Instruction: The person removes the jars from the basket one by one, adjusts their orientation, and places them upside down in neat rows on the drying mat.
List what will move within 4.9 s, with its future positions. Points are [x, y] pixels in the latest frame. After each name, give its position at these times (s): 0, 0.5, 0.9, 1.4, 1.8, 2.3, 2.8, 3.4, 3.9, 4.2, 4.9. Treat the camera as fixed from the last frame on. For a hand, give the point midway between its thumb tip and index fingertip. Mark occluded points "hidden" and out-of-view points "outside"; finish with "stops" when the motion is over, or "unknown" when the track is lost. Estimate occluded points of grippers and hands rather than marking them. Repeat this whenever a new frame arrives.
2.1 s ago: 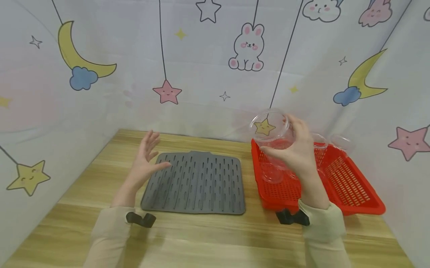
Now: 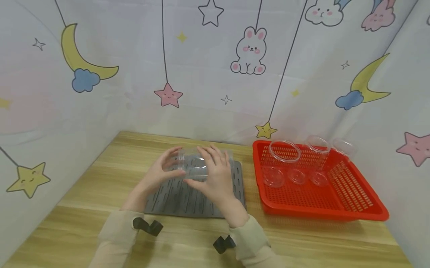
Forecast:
wide clear plastic jar: [204, 162] [197, 158] [196, 157] [196, 156] [195, 154] [188, 145] [180, 139] [178, 146] [175, 152] stops
left hand: [180, 158] [174, 154] [173, 153] [173, 153] [172, 153] [161, 149] [158, 151] [155, 162] [153, 167] stops
right hand: [190, 163] [221, 147] [220, 152] [215, 153] [214, 150] [208, 138] [192, 128] [182, 136] [176, 142] stops

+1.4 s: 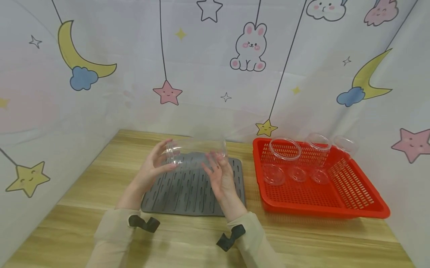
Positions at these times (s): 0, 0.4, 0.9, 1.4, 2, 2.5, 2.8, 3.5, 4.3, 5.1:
wide clear plastic jar: [196, 154] [195, 153] [187, 143] [179, 138] [177, 144] [174, 150] stops
left hand: [173, 151] [171, 152] [160, 147] [157, 150] [154, 160] [153, 165] stops
right hand: [214, 152] [214, 148] [208, 137] [191, 127] [181, 135] [176, 140] [173, 140] [174, 141] [244, 131] [343, 129]

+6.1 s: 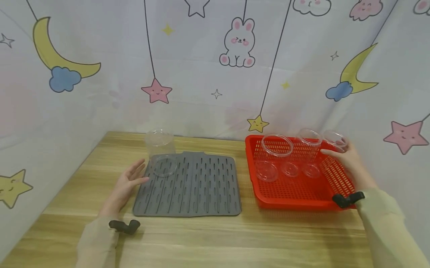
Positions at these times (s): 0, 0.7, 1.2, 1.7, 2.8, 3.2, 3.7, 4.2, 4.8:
tall narrow clear plastic jar: [325, 154] [324, 153] [332, 144] [335, 122] [254, 118] [228, 135] [215, 149] [209, 154] [207, 153]
left hand: [144, 168] [144, 168] [139, 163] [131, 150] [152, 142] [165, 146] [177, 151] [179, 154] [175, 152]
right hand: [325, 140] [322, 142] [330, 132] [329, 110] [236, 112] [207, 133] [192, 151] [188, 155] [190, 156]

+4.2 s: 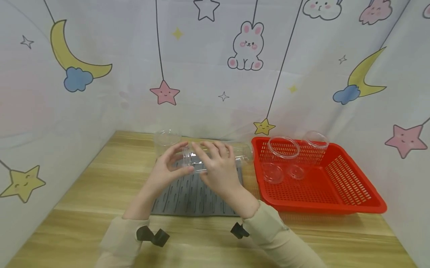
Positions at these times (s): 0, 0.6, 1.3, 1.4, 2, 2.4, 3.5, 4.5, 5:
tall narrow clear plastic jar: [216, 155] [214, 155] [210, 149] [210, 149] [212, 149] [213, 150] [210, 139] [202, 149] [201, 150]
left hand: [187, 154] [183, 153] [177, 150] [178, 150] [178, 150] [180, 151] [148, 146] [144, 158] [146, 163]
right hand: [196, 156] [198, 157] [245, 138] [244, 139] [236, 141] [236, 141] [218, 127] [202, 136] [200, 136]

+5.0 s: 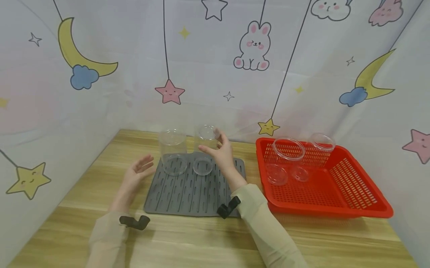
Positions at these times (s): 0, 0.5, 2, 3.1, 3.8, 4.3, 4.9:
tall narrow clear plastic jar: [312, 158] [312, 158] [312, 158] [312, 158] [311, 158] [319, 149] [332, 134]
left hand: [150, 161] [150, 164] [151, 165] [152, 164] [151, 164] [148, 162] [138, 146]
right hand: [205, 136] [203, 135] [302, 119] unknown

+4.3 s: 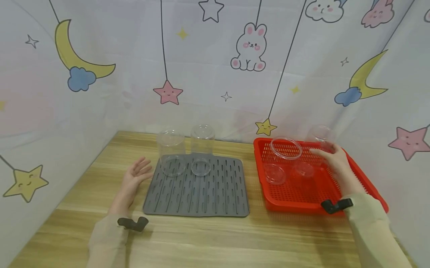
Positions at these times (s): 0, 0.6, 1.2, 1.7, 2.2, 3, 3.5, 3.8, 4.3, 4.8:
tall narrow clear plastic jar: [316, 147] [327, 133] [296, 121] [256, 137] [239, 153] [235, 161] [233, 158] [228, 155] stops
left hand: [146, 163] [136, 147] [153, 140] [180, 148] [198, 154] [203, 158] [198, 156] [193, 153] stops

